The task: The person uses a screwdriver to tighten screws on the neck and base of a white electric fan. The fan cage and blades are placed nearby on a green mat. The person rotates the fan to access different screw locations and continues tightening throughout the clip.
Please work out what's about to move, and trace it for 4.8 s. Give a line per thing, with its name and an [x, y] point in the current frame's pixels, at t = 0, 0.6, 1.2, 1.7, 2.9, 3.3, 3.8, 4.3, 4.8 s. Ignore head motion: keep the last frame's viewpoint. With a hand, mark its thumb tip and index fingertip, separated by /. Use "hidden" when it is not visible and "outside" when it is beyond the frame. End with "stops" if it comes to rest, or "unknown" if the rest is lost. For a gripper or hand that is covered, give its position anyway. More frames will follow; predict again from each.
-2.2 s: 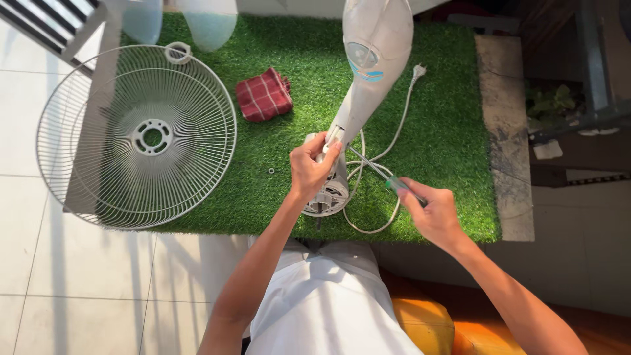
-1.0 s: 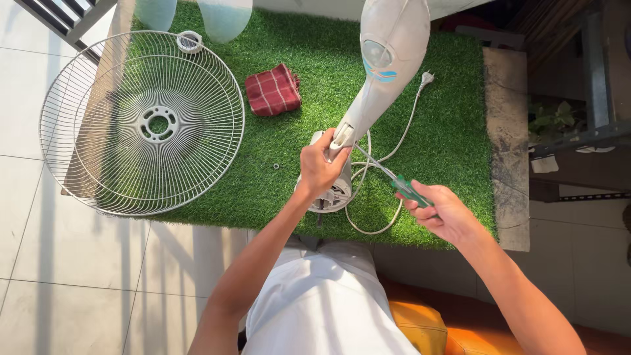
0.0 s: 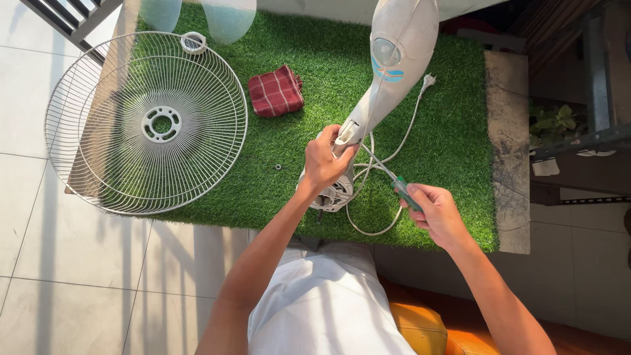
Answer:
white electric fan body: [378, 102] [384, 104] [378, 98] [376, 98] [362, 98] [364, 100] [371, 100] [369, 100] [355, 105]
left hand: [356, 146]/[344, 129] [361, 151]/[347, 132] [358, 148]/[345, 130] [355, 148]/[343, 131] [345, 146]/[335, 131] [345, 146]/[335, 130] [353, 147]/[343, 137] [349, 149]/[340, 138] [341, 143]/[330, 134]
right hand: [411, 188]/[400, 194] [410, 194]/[412, 176] [413, 187]/[402, 180] [415, 185]/[408, 171] [400, 185]/[388, 193] [398, 187]/[403, 173] [406, 196]/[406, 172] [406, 188]/[404, 175] [404, 204]/[405, 179]

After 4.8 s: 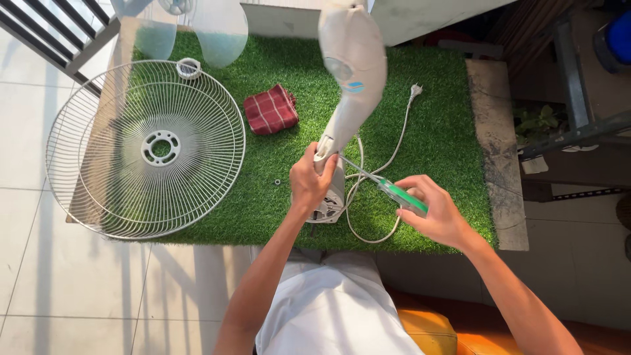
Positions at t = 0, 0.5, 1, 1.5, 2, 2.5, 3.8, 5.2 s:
white electric fan body: [346, 118] [342, 120] [345, 117] [348, 121] [348, 118] [352, 117] [371, 122] [322, 116]
green-handled screwdriver: [383, 182] [382, 176] [384, 176] [388, 180] [388, 175] [392, 176] [415, 177] [385, 159]
left hand: [336, 155]/[324, 147] [335, 155]/[323, 147] [335, 156]/[323, 146] [339, 158]/[327, 150] [339, 156]/[328, 153] [342, 155]/[327, 142] [351, 157]/[351, 151] [296, 154]/[314, 149]
right hand: [400, 210]/[399, 185] [402, 186]/[400, 180] [397, 196]/[405, 178] [402, 195]/[407, 184] [402, 187]/[405, 176] [400, 194]/[408, 174] [426, 191]/[431, 176] [399, 167]/[402, 152]

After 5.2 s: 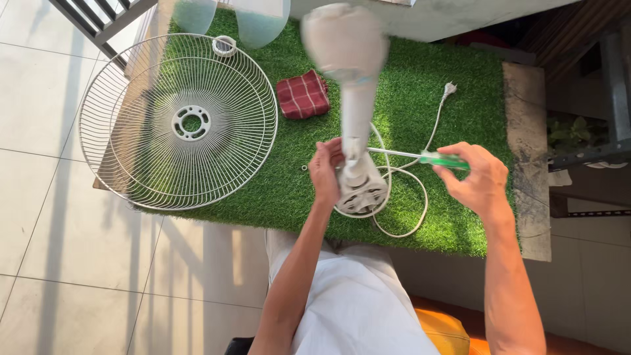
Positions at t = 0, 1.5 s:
white electric fan body: [357, 108] [394, 108]
green-handled screwdriver: [422, 157] [415, 122]
left hand: [326, 145]/[344, 142] [376, 162]/[377, 156]
right hand: [436, 167]/[441, 151] [386, 134]/[393, 125]

